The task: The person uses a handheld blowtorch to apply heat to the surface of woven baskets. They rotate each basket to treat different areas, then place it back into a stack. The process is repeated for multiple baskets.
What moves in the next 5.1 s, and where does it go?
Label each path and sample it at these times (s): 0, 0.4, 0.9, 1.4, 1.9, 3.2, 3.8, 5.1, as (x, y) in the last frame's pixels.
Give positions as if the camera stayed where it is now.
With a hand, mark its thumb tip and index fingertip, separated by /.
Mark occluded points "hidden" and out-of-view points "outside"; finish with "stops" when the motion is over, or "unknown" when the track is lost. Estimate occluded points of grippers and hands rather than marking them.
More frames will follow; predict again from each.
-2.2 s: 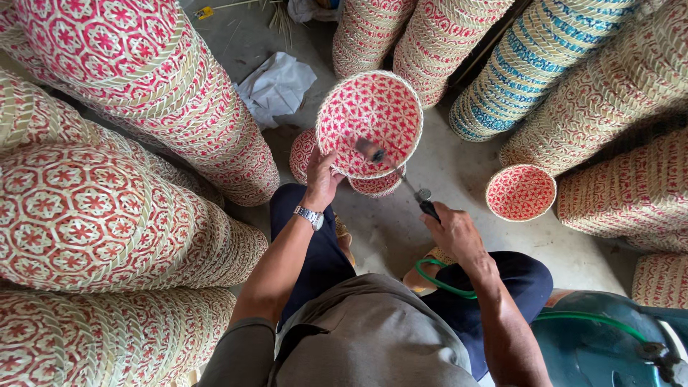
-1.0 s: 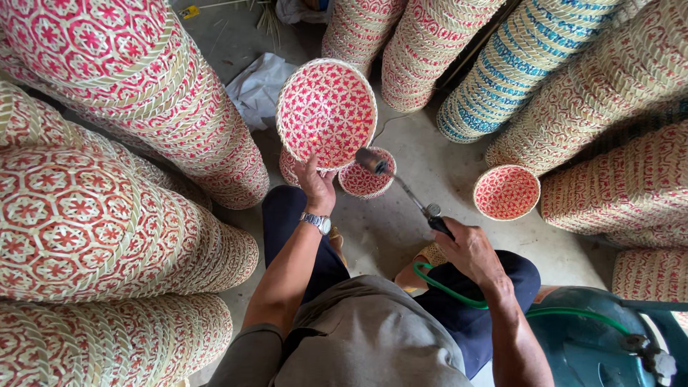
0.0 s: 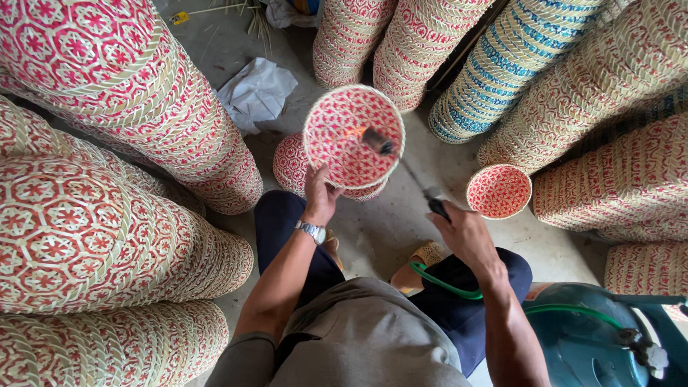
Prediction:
handheld gas blowtorch with green hose: (415, 180) (446, 179) (431, 179) (403, 164) (429, 172) (490, 133) (455, 126) (407, 146)
pink patterned woven basket: (354, 138) (342, 126) (350, 134) (366, 154) (369, 145) (367, 176) (382, 169) (356, 122)
left hand: (326, 163)/(322, 153) (312, 152)/(307, 142) (316, 150)/(314, 142) (325, 134)/(324, 129) (328, 141)/(326, 135) (328, 153)/(318, 164) (398, 245)/(397, 212) (334, 177)/(339, 170)
right hand: (429, 217)/(438, 212) (457, 221)/(461, 231) (446, 221)/(451, 226) (429, 206)/(433, 207) (439, 215)/(446, 222) (463, 187)/(474, 195) (431, 171)/(442, 182) (432, 186)/(438, 196)

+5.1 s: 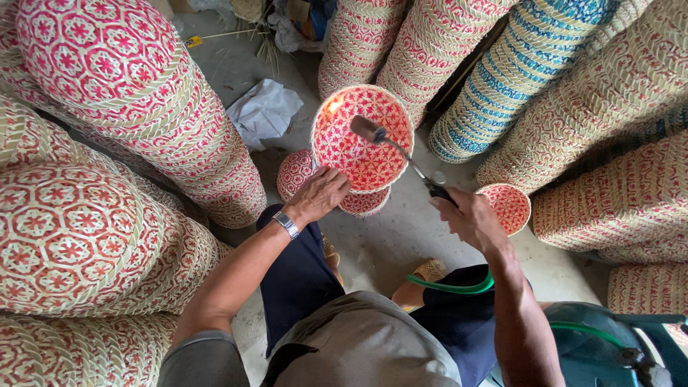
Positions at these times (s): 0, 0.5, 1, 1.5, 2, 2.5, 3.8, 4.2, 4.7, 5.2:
handheld gas blowtorch with green hose: (411, 162) (462, 174) (432, 197) (446, 172) (436, 187) (454, 155) (418, 144) (468, 161) (450, 160) (441, 152)
pink patterned woven basket: (362, 139) (344, 116) (333, 111) (333, 109) (334, 113) (346, 139) (369, 138) (323, 130) (312, 161) (303, 167)
left hand: (339, 191)/(344, 184) (315, 150)/(320, 141) (286, 134)/(295, 124) (332, 151)/(334, 141) (302, 139)/(307, 125) (318, 151)/(326, 143) (343, 192)/(355, 184) (306, 145)/(304, 138) (290, 173)/(293, 166) (279, 179)/(269, 192)
right hand: (435, 201)/(441, 211) (482, 215)/(481, 236) (461, 232)/(465, 250) (474, 218)/(476, 239) (466, 228)/(469, 249) (481, 196)/(484, 220) (433, 189)/(437, 190) (474, 205)/(472, 220) (459, 200)/(459, 215) (451, 188)/(449, 201)

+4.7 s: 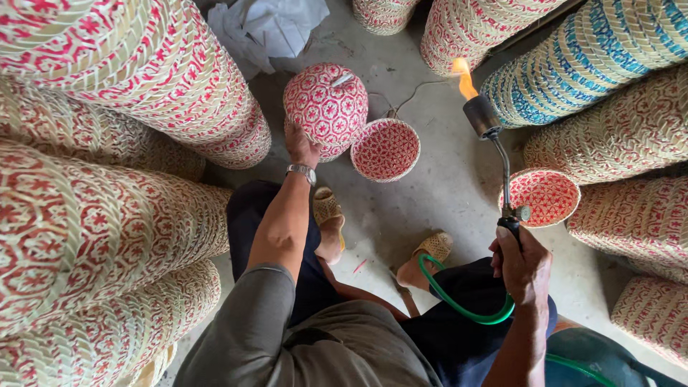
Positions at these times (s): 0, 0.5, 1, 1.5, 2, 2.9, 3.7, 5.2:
handheld gas blowtorch with green hose: (505, 172) (495, 153) (486, 152) (506, 154) (503, 152) (502, 154) (483, 194) (495, 210)
pink patterned woven basket: (326, 108) (313, 112) (315, 130) stops
pink patterned woven basket: (385, 149) (385, 149) (385, 149) (385, 149) (385, 149) (380, 172) (318, 67) (330, 58)
left hand: (296, 121)/(301, 112) (283, 125)/(269, 137) (357, 156)/(349, 128) (378, 147)/(361, 122) (334, 136)/(334, 120) (374, 166)/(373, 166) (236, 59)/(250, 75) (236, 42)/(261, 44)
right hand: (502, 228)/(494, 245) (494, 206)/(486, 221) (487, 196)/(482, 214) (496, 199)/(491, 213) (495, 200)/(491, 211) (493, 201)/(488, 211) (500, 259)/(495, 276) (512, 276)/(506, 294)

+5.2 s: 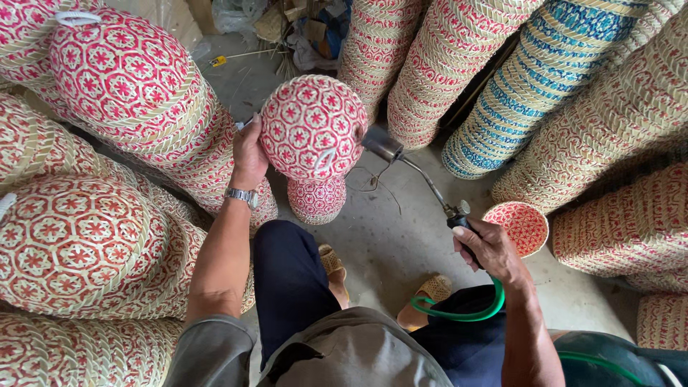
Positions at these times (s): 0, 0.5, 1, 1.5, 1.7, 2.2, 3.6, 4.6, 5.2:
handheld gas blowtorch with green hose: (430, 185) (419, 193) (404, 175) (419, 187) (427, 188) (405, 201) (442, 168) (426, 167) (407, 135)
pink patterned woven basket: (313, 127) (310, 129) (326, 133) (319, 131) (319, 132) (315, 125) (332, 137) (310, 121) (352, 141)
left hand: (253, 117)/(267, 117) (260, 119)/(266, 136) (291, 139)/(301, 144) (274, 143)/(281, 138) (273, 142)/(280, 139) (274, 142)/(286, 132) (289, 145)/(298, 138) (321, 178)/(331, 163) (349, 201)/(357, 187)
right hand: (455, 228)/(459, 246) (445, 228)/(451, 246) (433, 214)/(438, 223) (443, 228)/(450, 243) (446, 225)/(452, 241) (430, 238)/(438, 249) (464, 206)/(468, 226) (451, 215)/(454, 223) (426, 182)/(431, 186)

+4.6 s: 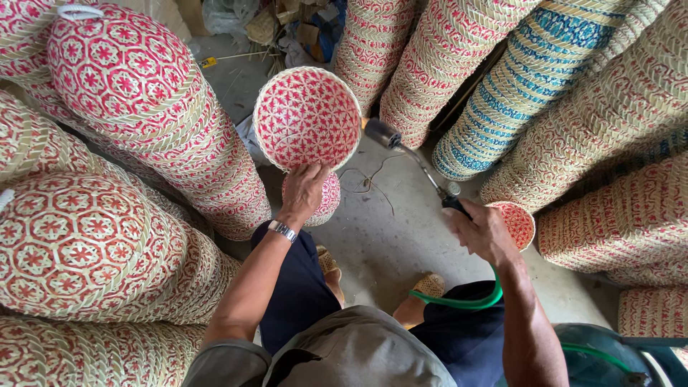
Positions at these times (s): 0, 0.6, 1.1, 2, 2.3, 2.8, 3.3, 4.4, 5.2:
handheld gas blowtorch with green hose: (424, 168) (405, 136) (443, 133) (395, 193) (370, 196) (386, 189) (400, 189) (411, 212) (435, 182)
pink patterned woven basket: (307, 120) (349, 141) (375, 176) (361, 168) (347, 146) (319, 130) (310, 126) (327, 130) (351, 152)
left hand: (318, 177)/(328, 162) (346, 200)/(354, 187) (397, 232)/(397, 205) (328, 193)/(327, 182) (325, 186)/(320, 171) (311, 179)/(294, 165) (314, 175)/(294, 163) (311, 168)/(302, 157) (318, 169)/(315, 152)
right hand: (448, 215)/(450, 223) (423, 182)/(428, 186) (418, 185)/(432, 192) (420, 229)/(425, 231) (394, 229)/(404, 228) (403, 231)/(414, 230) (414, 233)/(424, 233) (432, 249)/(438, 257) (449, 219)/(451, 237)

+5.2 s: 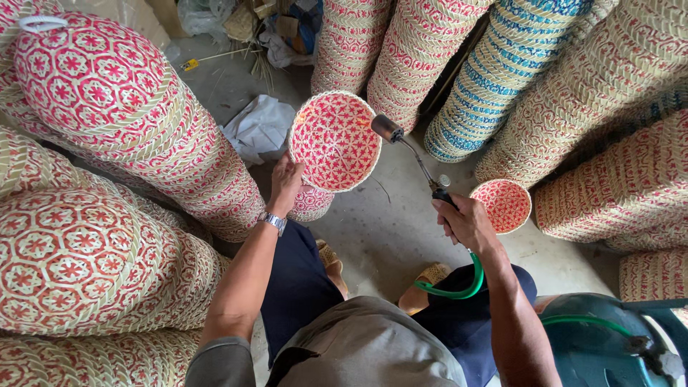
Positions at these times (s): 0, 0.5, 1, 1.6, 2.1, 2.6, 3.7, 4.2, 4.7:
handheld gas blowtorch with green hose: (420, 163) (390, 156) (435, 185) (449, 126) (460, 125) (428, 117) (418, 166) (397, 161) (418, 175)
pink patterned woven basket: (334, 141) (362, 150) (329, 148) (338, 142) (351, 168) (369, 178) (316, 146) (320, 129) (299, 116)
left hand: (303, 162)/(298, 145) (322, 164)/(326, 159) (294, 162)/(290, 156) (294, 148)/(295, 150) (307, 146)/(305, 148) (376, 181)/(360, 147) (325, 190)/(330, 178) (320, 186)/(324, 178) (310, 167)/(313, 158)
right hand: (437, 200)/(441, 217) (411, 194)/(413, 203) (450, 223)/(453, 243) (451, 181)/(453, 199) (455, 176)/(459, 192) (417, 169)/(430, 180) (439, 205)/(444, 212) (420, 195)/(430, 193) (448, 216)/(455, 227)

